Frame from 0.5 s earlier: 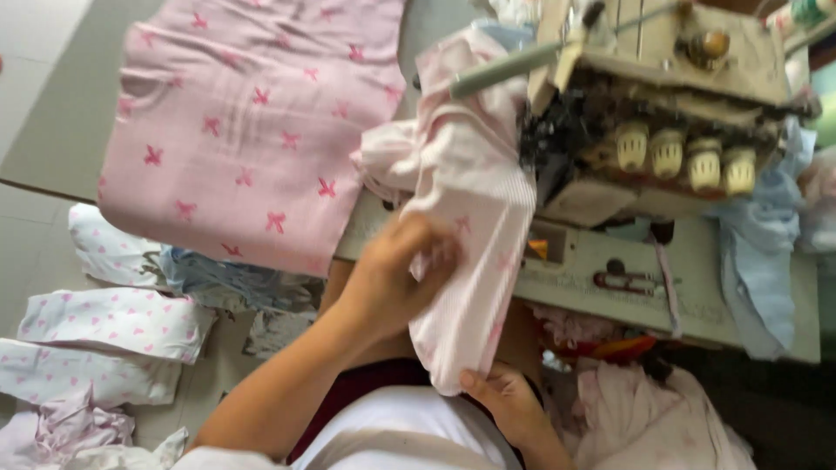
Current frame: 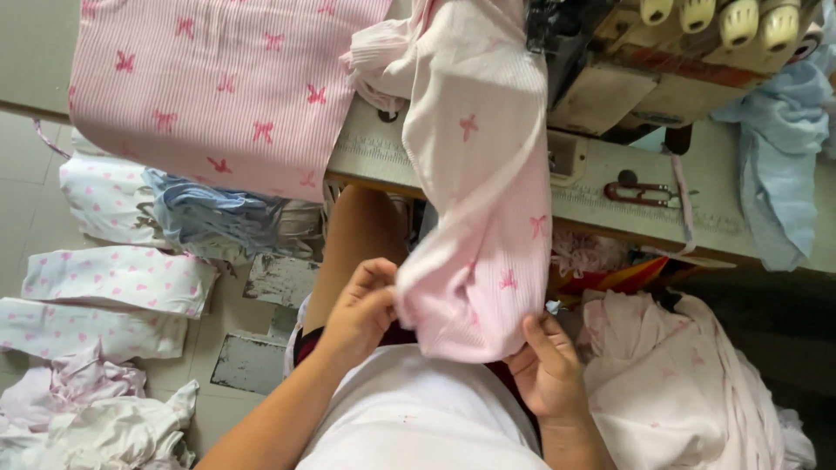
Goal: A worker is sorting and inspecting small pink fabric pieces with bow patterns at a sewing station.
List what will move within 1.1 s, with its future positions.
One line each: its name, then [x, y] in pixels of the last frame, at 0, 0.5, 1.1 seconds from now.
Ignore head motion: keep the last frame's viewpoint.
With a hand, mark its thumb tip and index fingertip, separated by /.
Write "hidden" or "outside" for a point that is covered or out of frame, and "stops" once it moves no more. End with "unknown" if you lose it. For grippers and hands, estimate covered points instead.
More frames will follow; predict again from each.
pale pink ribbed garment with bows: [477, 176] [469, 202] [476, 211]
left hand: [398, 295]/[397, 277] [418, 385]/[423, 379] [451, 419]/[461, 416]
right hand: [527, 321]/[517, 308] [481, 397]/[486, 383] [471, 424]/[470, 393]

